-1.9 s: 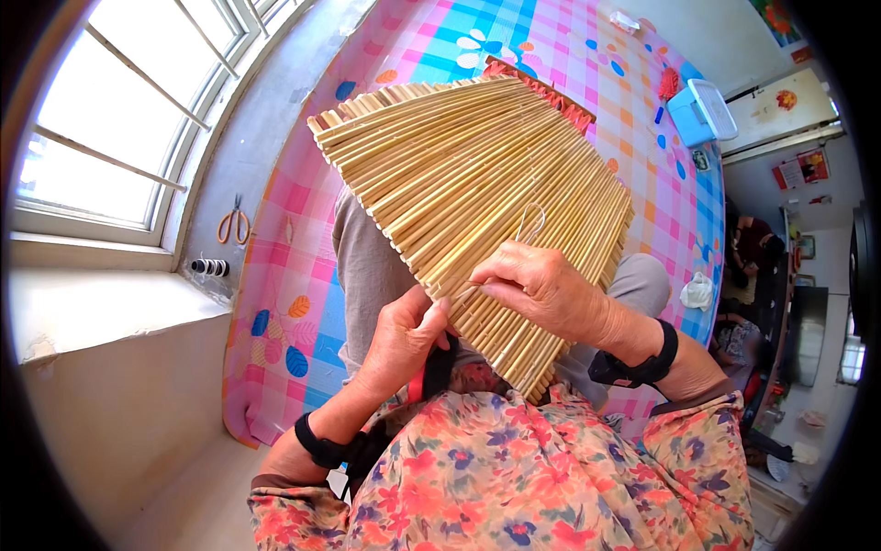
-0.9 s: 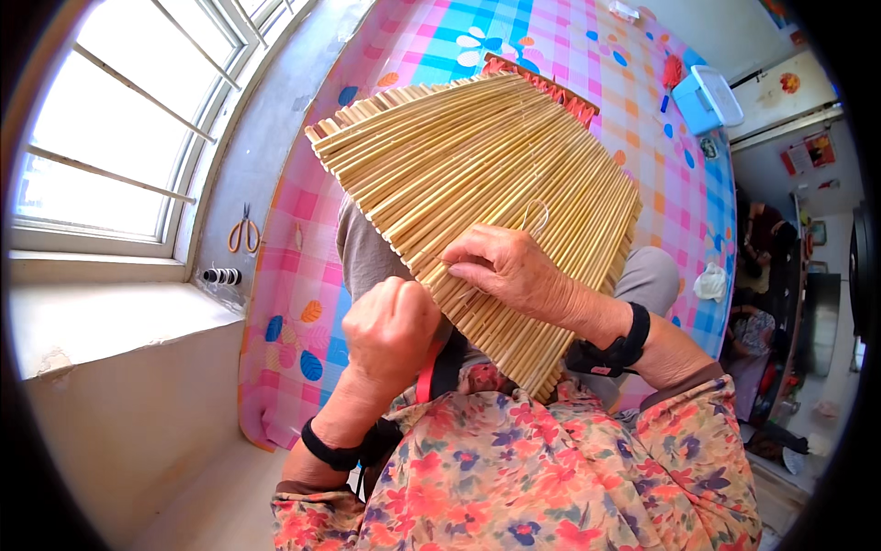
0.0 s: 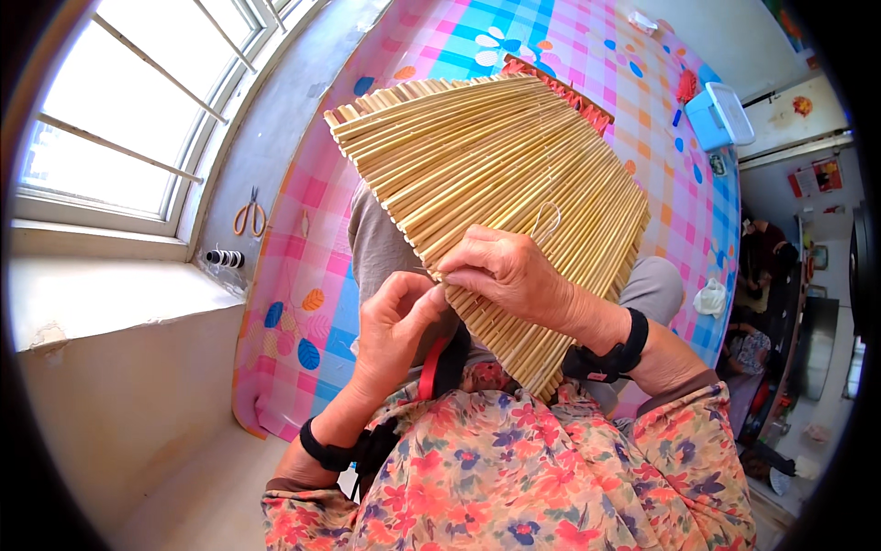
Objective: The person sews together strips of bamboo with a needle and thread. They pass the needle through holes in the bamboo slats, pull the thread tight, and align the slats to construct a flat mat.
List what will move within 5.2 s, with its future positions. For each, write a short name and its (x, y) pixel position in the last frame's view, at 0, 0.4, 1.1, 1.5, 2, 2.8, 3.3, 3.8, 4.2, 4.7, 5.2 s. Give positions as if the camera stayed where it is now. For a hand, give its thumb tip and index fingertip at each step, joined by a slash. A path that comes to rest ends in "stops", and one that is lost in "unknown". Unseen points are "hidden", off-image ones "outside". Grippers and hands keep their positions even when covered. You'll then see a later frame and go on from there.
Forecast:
bamboo slat mat: (498, 204) (506, 204) (507, 208) (502, 206) (498, 206) (491, 201) (485, 192) (494, 190) (563, 223) (562, 241) (552, 228)
needle with white thread: (443, 280) (481, 234) (475, 290) (471, 289) (471, 290) (465, 280) (461, 276) (499, 262) (590, 259) (620, 268) (611, 275)
left hand: (436, 289)/(435, 291) (443, 266)/(453, 260) (449, 292)/(462, 302) (452, 291)/(459, 312) (455, 293)/(462, 310) (461, 293)/(462, 312) (454, 294)/(451, 292) (453, 256)/(472, 238) (526, 240)/(565, 225) (554, 247)/(572, 231) (551, 256)/(560, 240)
right hand: (453, 279)/(449, 267) (478, 241)/(467, 234) (493, 290)/(486, 280) (495, 293)/(480, 283) (496, 290)/(478, 284) (492, 298)/(488, 300) (495, 285)/(493, 283) (531, 276)/(524, 275) (637, 248)/(601, 252) (672, 262)/(636, 255) (671, 284)/(634, 267)

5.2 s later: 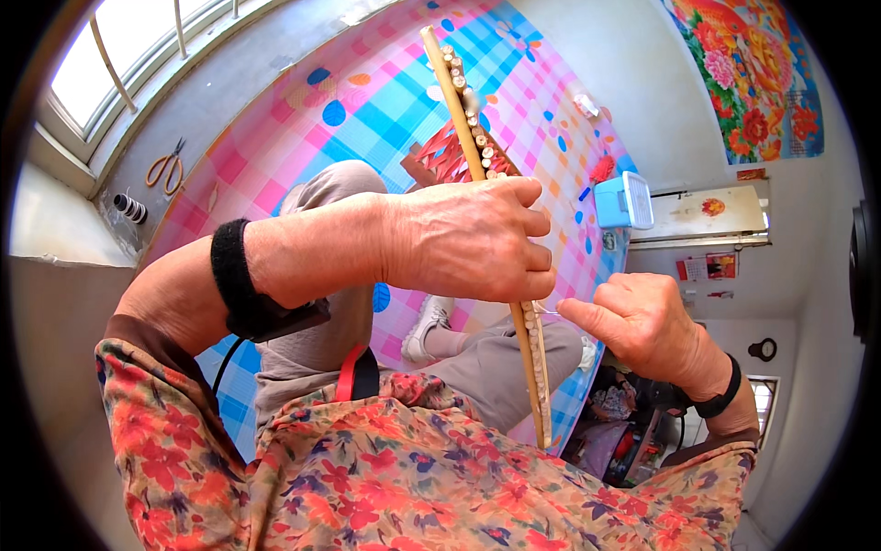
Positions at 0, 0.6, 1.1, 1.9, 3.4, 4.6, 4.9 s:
bamboo slat mat: (509, 262) (506, 254) (625, 259) (649, 280) (412, 240) (382, 203) (373, 199)
needle with white thread: (548, 310) (535, 315) (615, 306) (731, 287) (474, 221) (391, 250) (386, 259)
left hand: (501, 285)/(516, 273) (501, 293)/(507, 282) (651, 247)/(669, 227) (682, 261)/(715, 241) (435, 227)/(463, 215) (359, 263)/(380, 252) (352, 261)/(384, 251)
right hand: (595, 322)/(571, 305) (569, 325)/(546, 310) (688, 285)/(691, 242) (724, 325)/(731, 287) (491, 242)/(490, 237) (404, 249)/(395, 265) (403, 268)/(410, 257)

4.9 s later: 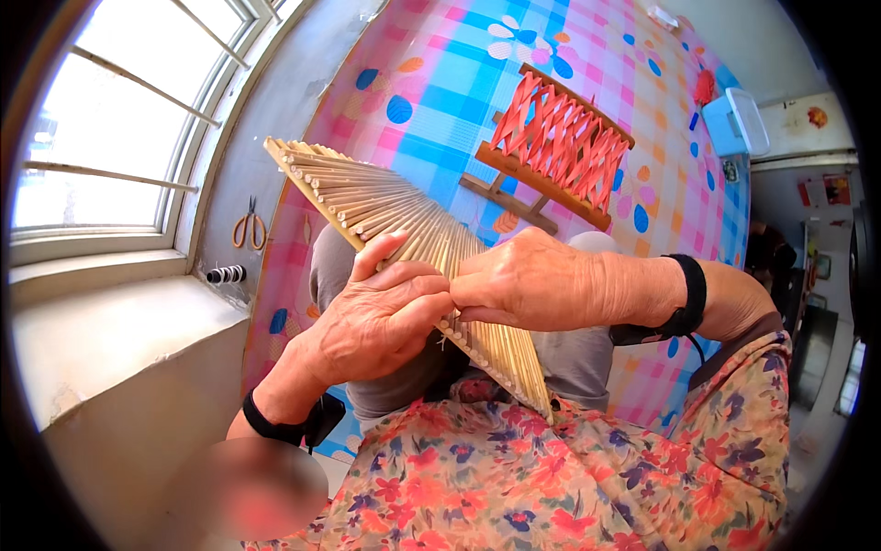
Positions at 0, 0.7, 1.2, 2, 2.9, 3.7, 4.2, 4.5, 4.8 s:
needle with white thread: (453, 310) (492, 314) (482, 265) (465, 293) (440, 290) (453, 270) (482, 233) (473, 268) (445, 303)
left hand: (420, 317)/(447, 305) (412, 312)/(433, 310) (410, 313)/(441, 308) (399, 326)/(424, 324) (406, 316)/(433, 312) (409, 319)/(431, 319) (408, 308)/(433, 309) (411, 302)/(432, 294) (399, 305)/(415, 299)
right hand: (471, 316)/(479, 301) (537, 284)/(547, 279) (517, 278)/(517, 270) (498, 304)/(495, 291) (458, 304)/(454, 293) (511, 227)/(500, 266) (505, 211)/(497, 227) (512, 255)/(506, 244) (474, 309)/(462, 296)

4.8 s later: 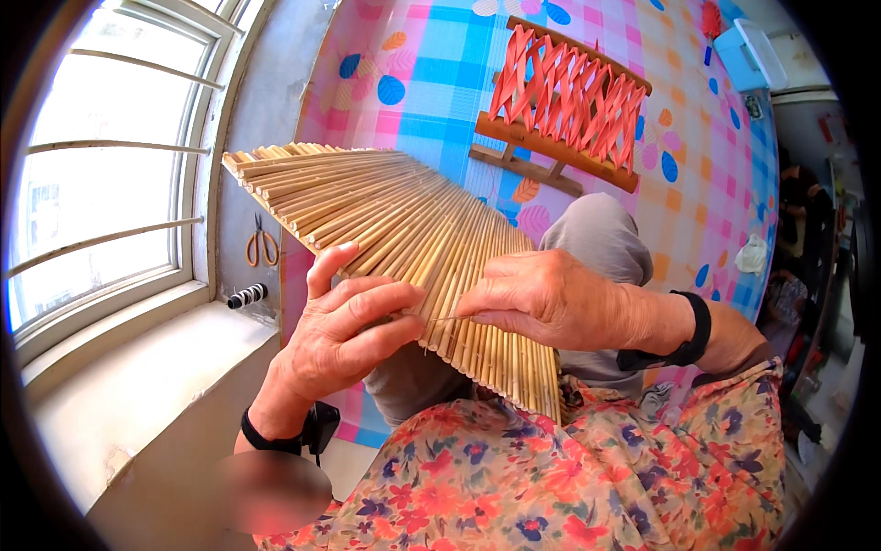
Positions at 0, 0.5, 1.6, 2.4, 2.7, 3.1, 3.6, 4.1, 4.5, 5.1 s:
bamboo slat mat: (427, 248) (428, 247) (412, 241) (409, 265) (417, 260) (416, 251) (415, 254) (414, 251) (407, 260) (483, 284)
needle with white thread: (449, 318) (444, 322) (435, 317) (404, 304) (408, 294) (420, 288) (414, 293) (383, 317) (362, 332) (384, 336)
left hand: (402, 325)/(414, 322) (399, 329)/(412, 323) (396, 315)/(411, 295) (432, 270)/(443, 264) (441, 262)/(450, 255) (440, 260)/(443, 256) (442, 263)/(443, 256) (436, 258)/(441, 251) (430, 255)/(430, 250) (463, 285)/(465, 269)
right hand: (481, 321)/(467, 308) (486, 326)/(458, 318) (488, 305)/(493, 301) (524, 267)/(507, 268) (548, 247)/(513, 245) (562, 250)/(522, 249) (547, 257)/(520, 255) (538, 258)/(515, 239) (488, 263)/(466, 245) (687, 299)/(673, 248)

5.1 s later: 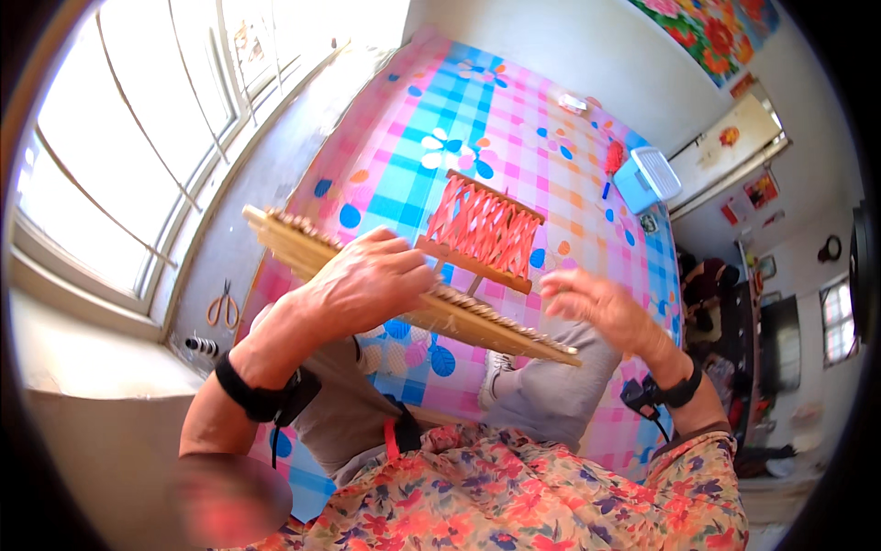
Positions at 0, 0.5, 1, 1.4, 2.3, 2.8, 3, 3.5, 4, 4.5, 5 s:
bamboo slat mat: (427, 300) (415, 293) (427, 251) (436, 231) (459, 257) (439, 301) (434, 300) (425, 283) (448, 305) (458, 307) (458, 288)
needle with white thread: (370, 309) (394, 294) (394, 294) (394, 294) (394, 294) (449, 227) (434, 222) (472, 244) (455, 277) (474, 297) (507, 357)
wooden folding stool with red straps: (482, 231) (481, 230) (475, 228) (507, 203) (596, 239) stops
left hand: (413, 305)/(418, 286) (354, 294)/(353, 260) (336, 255)/(329, 219) (333, 239)/(325, 202) (409, 223)/(387, 203) (409, 246)/(372, 219) (399, 242)/(363, 213) (401, 248)/(374, 225) (440, 286)/(426, 263) (461, 303)/(447, 288) (450, 285)/(438, 273)
right hand: (558, 300)/(544, 280) (499, 296)/(499, 258) (480, 276)/(475, 255) (509, 244)/(507, 227) (499, 264)/(506, 261) (460, 260)/(457, 247) (447, 262)/(441, 247) (509, 237)/(505, 241) (460, 282)/(460, 288) (473, 314)/(477, 324) (564, 412)/(568, 410)

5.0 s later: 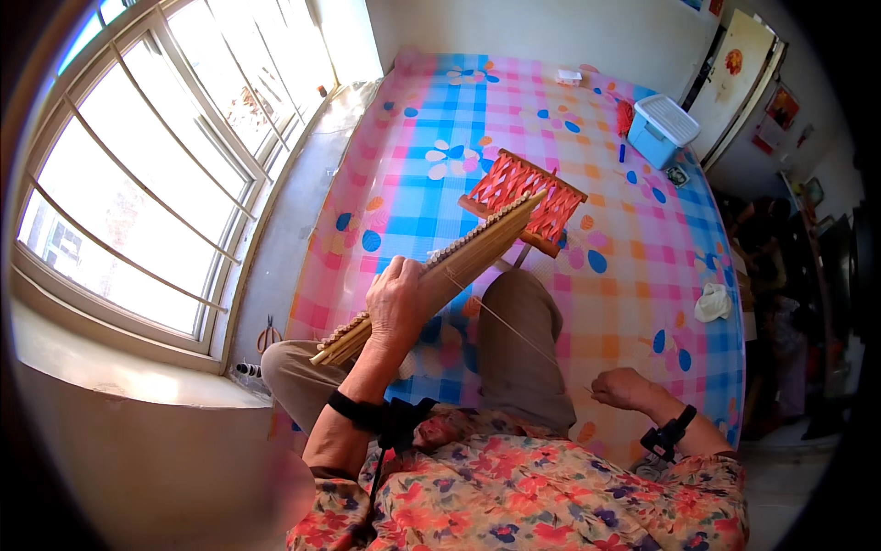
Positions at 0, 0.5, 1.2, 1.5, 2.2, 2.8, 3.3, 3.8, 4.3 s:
bamboo slat mat: (438, 282) (465, 301) (472, 297) (488, 294) (494, 296) (492, 293) (479, 289) (481, 294) (480, 286)
needle with white thread: (530, 344) (488, 305) (509, 345) hidden hidden (533, 356) (523, 336) (505, 321) (521, 328)
left hand: (430, 280)/(415, 272) (464, 309)/(456, 296) (489, 346)/(488, 325) (500, 314)/(492, 310) (498, 313)/(493, 308) (494, 307)/(493, 310) (496, 332)/(493, 312) (482, 324)/(485, 312) (490, 327)/(477, 294)
right hand: (596, 395)/(601, 392) (488, 325)/(485, 303) (513, 341)/(510, 334) (512, 346)/(509, 337) (513, 357)/(506, 352) (550, 369)/(543, 369) (532, 347)/(533, 352) (517, 318)/(510, 341) (555, 324)/(543, 344)

